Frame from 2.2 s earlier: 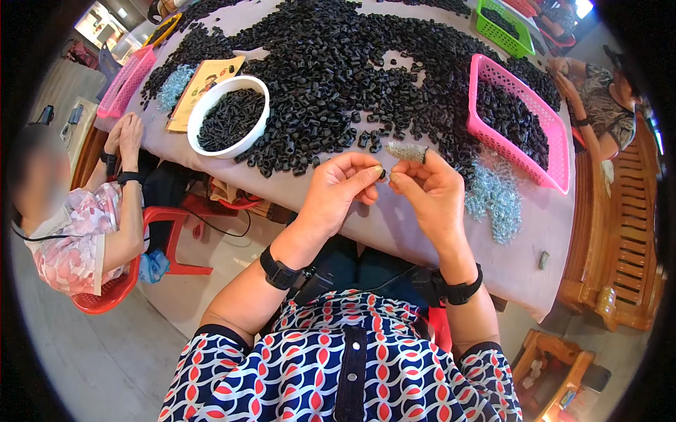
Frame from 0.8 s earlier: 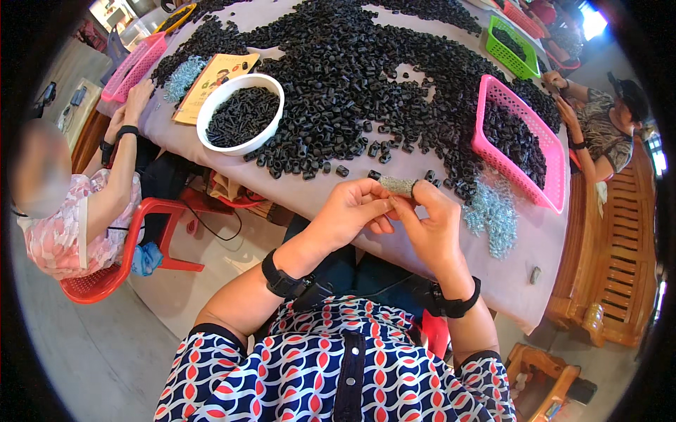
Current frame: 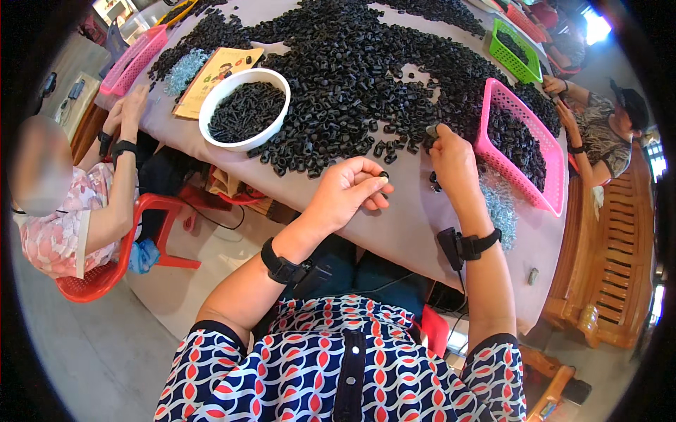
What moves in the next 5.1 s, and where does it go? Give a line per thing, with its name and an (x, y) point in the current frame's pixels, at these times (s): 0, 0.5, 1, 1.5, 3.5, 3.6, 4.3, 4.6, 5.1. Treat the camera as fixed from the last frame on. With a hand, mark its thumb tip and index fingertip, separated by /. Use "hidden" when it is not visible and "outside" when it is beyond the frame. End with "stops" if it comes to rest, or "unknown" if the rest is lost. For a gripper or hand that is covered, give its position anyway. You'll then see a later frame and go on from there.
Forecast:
small black plastic insert: hidden (409, 165) (392, 183) hidden hidden hidden hidden hidden hidden
small black plastic shell: hidden hidden hidden hidden (414, 177) (413, 179) (408, 195) (403, 210) (390, 207)
left hand: (380, 179)/(381, 176) (380, 182)/(384, 179) (385, 187)/(390, 185) (376, 175)/(383, 173) (408, 179)/(411, 173) (406, 179)/(408, 174) (408, 201)/(410, 187) (402, 219)/(402, 210) (388, 212)/(393, 205)
right hand: (436, 149)/(436, 138) (418, 165)/(422, 159) (399, 180)/(403, 174) (391, 184)/(398, 174) (465, 185)/(469, 178) (459, 190)/(463, 183) (436, 201)/(438, 196) (418, 217)/(420, 202) (405, 208)/(405, 198)

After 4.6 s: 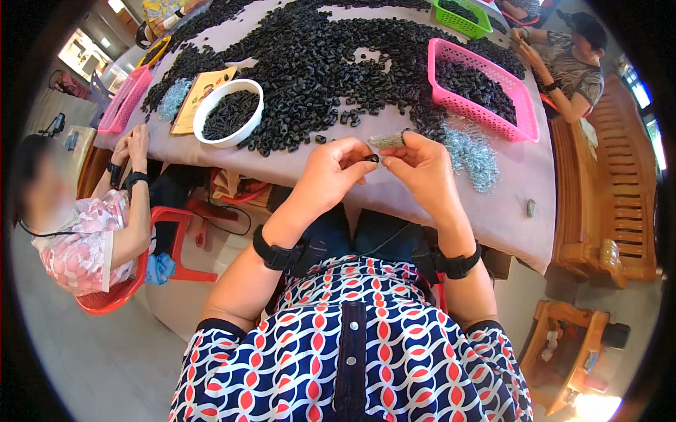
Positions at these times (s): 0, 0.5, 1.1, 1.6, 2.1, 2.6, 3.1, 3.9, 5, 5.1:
small black plastic shell: (373, 158) (359, 156) (359, 142) (360, 148) (360, 148) (362, 146) (360, 141) (363, 132) hidden hidden
left hand: (374, 165)/(373, 159) (359, 161)/(364, 156) (358, 146)/(361, 146) (359, 153)/(361, 149) (360, 154)/(362, 150) (362, 152)/(363, 147) (362, 146)/(365, 144) (360, 134)/(365, 135) (361, 143)/(368, 162) (360, 141)/(370, 160)
right hand: (388, 160)/(386, 148) (371, 152)/(369, 144) (387, 125)/(386, 121) (401, 111)/(402, 107) (399, 120)/(401, 116) (382, 130)/(388, 124) (364, 137)/(371, 136) (360, 145)/(369, 128) (361, 152)/(372, 146) (360, 150)/(373, 143)

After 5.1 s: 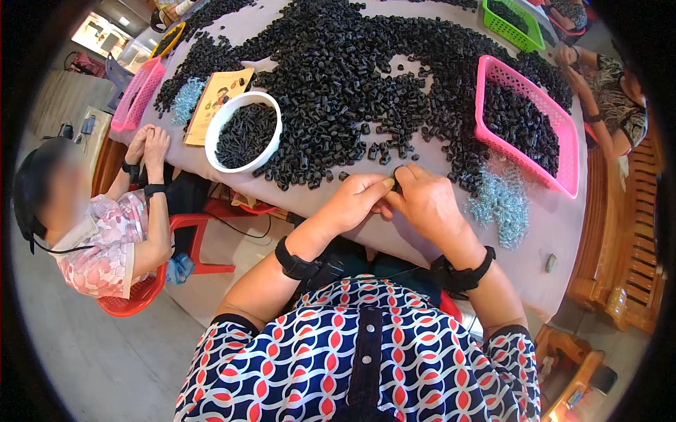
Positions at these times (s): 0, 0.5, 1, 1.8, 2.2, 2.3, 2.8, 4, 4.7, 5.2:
small black plastic shell: hidden hidden hidden hidden hidden hidden (410, 169) (410, 195) (412, 201) (410, 194)
left hand: (389, 181)/(397, 200) (413, 169)/(413, 166) (406, 149)/(405, 145) (402, 145)/(398, 140) (254, 129)/(252, 128) (244, 130)/(244, 128) (399, 173)/(402, 158) (404, 200)/(403, 193) (407, 207)/(411, 200) (408, 201)/(413, 192)
right hand: (388, 191)/(402, 185) (486, 135)/(501, 138) (502, 133)/(511, 132) (500, 139)/(507, 125) (500, 155)/(507, 142) (494, 161)/(502, 146) (462, 199)/(466, 197) (444, 203)/(451, 198) (426, 207)/(430, 197) (425, 204)/(432, 197)

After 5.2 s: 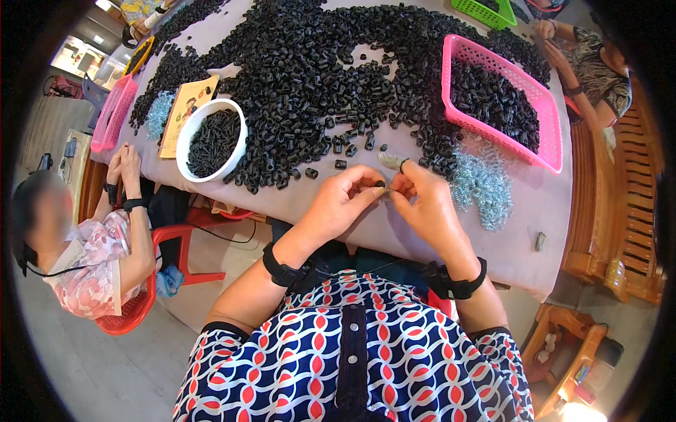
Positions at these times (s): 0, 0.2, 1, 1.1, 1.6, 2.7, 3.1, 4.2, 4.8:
small black plastic shell: (380, 185) (375, 179) (379, 188) (379, 190) (384, 215) (360, 173) (360, 173) (367, 174) (368, 174)
left hand: (379, 192)/(384, 183) (374, 186)/(377, 177) (375, 191)/(380, 185) (377, 194)/(383, 188) (379, 217)/(388, 214) (359, 179)/(364, 173) (359, 179)/(364, 172) (367, 181)/(371, 176) (367, 181)/(371, 176)
right hand: (397, 194)/(404, 185) (392, 192)/(401, 184) (392, 190)/(406, 185) (393, 189)/(407, 184) (389, 208)/(404, 194) (389, 159)/(391, 157) (390, 165)/(393, 158) (381, 171)/(391, 170) (382, 177)/(388, 171)

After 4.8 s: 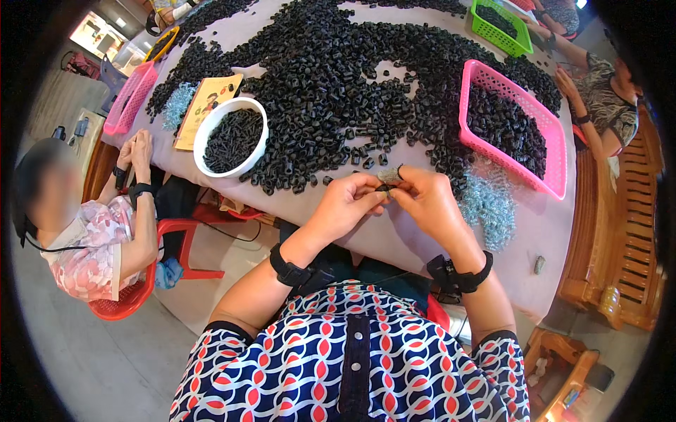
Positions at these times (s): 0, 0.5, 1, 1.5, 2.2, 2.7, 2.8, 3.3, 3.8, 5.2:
small black plastic shell: hidden hidden hidden hidden hidden hidden hidden (357, 175) (357, 175) (393, 189)
left hand: (381, 194)/(385, 190) (382, 194)/(385, 189) (384, 195)/(389, 192) (389, 191)/(395, 189) (388, 182)/(398, 185) (389, 186)/(397, 201) (390, 187)/(397, 204) (390, 194)/(395, 208) (217, 133)/(247, 128) (385, 189)/(387, 184)
right hand: (395, 191)/(402, 186) (401, 190)/(401, 184) (401, 185)/(407, 180) (402, 185)/(407, 182) (388, 193)/(402, 186) (387, 196)/(402, 191) (388, 196)/(403, 191) (385, 205)/(401, 198) (452, 200)/(460, 198) (439, 202)/(443, 196)

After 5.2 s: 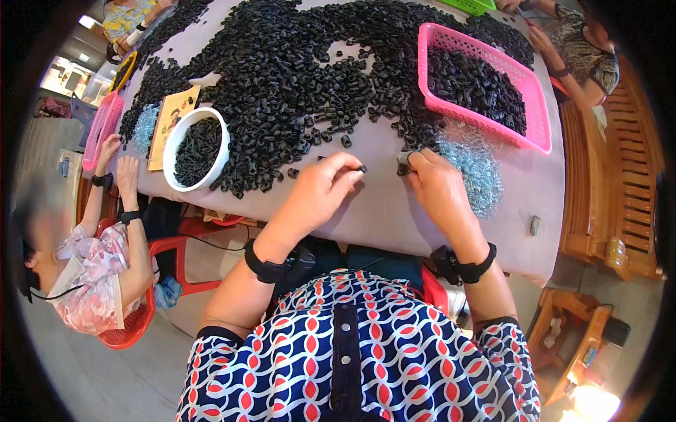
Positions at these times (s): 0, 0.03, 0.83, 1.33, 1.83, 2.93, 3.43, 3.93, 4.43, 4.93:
small black plastic shell: (362, 169) (365, 172) (372, 186) (359, 174) (366, 181) (338, 159) (344, 164) (350, 169) stops
small black plastic insert: hidden hidden hidden hidden hidden hidden (360, 149) (354, 168) (354, 170) (358, 174)
left hand: (353, 170)/(355, 164) (357, 174)/(360, 170) (370, 191)/(375, 180) (352, 172)/(359, 164) (362, 183)/(368, 181) (335, 165)/(340, 162) (342, 170)/(346, 166) (348, 177)/(352, 172) stops
right hand: (415, 174)/(417, 167) (415, 173)/(416, 166) (386, 180)/(392, 175) (383, 175)/(393, 172) (379, 176)/(386, 171) (361, 126)/(357, 119) (365, 145)/(372, 140) (362, 170)/(360, 162) (361, 169)/(369, 164) (362, 171)/(359, 167)

